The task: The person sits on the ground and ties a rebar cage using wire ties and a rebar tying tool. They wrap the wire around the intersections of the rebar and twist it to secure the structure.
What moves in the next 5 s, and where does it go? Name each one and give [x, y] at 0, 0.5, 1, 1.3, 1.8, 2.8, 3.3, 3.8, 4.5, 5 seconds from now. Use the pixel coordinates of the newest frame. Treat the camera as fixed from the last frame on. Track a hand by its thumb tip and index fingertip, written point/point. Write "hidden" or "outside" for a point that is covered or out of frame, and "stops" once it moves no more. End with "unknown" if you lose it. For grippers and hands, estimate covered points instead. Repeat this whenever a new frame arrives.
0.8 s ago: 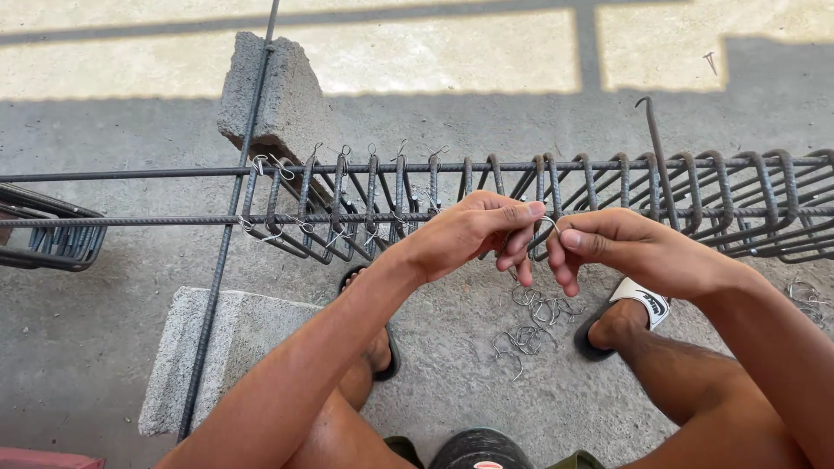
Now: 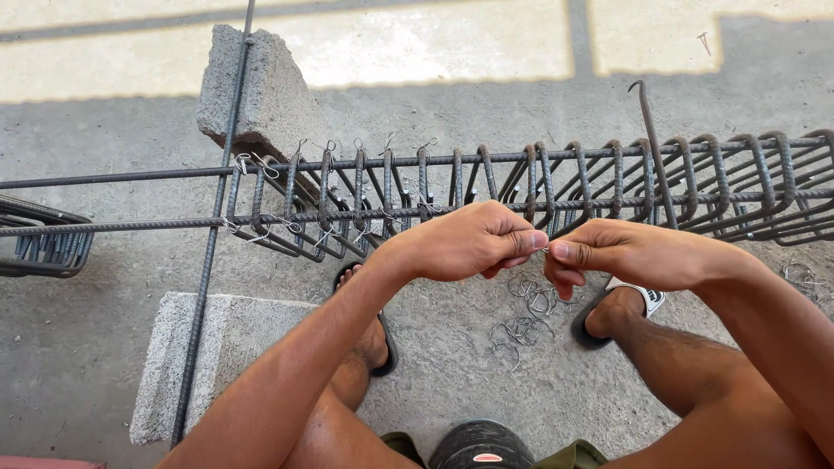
thin silver tie wire: [547, 248] [549, 260] [543, 244] [542, 246] [547, 261] [527, 258] [524, 263] [535, 254] [541, 239] [555, 221]
left hand: [547, 241]/[496, 267] [548, 254]/[507, 284] [541, 229]/[511, 263] [532, 237]/[508, 264] [534, 249]/[505, 279] [524, 255]/[489, 289] [491, 271]/[480, 288] [523, 248]/[492, 283] [533, 225]/[509, 274] [542, 210]/[529, 215]
right hand: [555, 248]/[581, 293] [559, 256]/[581, 296] [560, 248]/[539, 230] [556, 260]/[530, 276] [553, 276]/[574, 303] [531, 262]/[535, 297] [526, 263]/[564, 298] [544, 257]/[586, 295] [558, 254]/[555, 236] [571, 236]/[560, 259]

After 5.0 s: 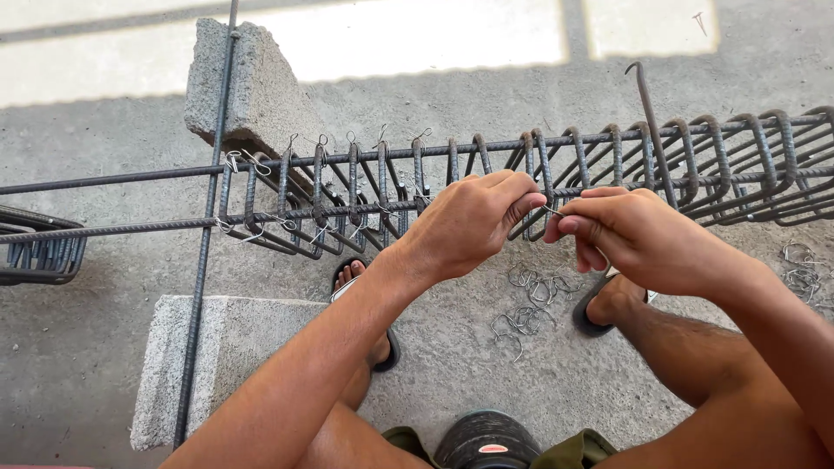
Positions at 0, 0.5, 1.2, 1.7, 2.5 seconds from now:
thin silver tie wire: [553, 211] [563, 223] [574, 238] [554, 217] [544, 195]
left hand: [540, 200]/[526, 206] [548, 201]/[541, 231] [545, 190]/[565, 233] [554, 197]/[521, 243] [515, 163]/[502, 219]
right hand: [569, 226]/[558, 250] [584, 239]/[579, 272] [607, 262]/[622, 296] [563, 220]/[612, 263] [588, 215]/[587, 214]

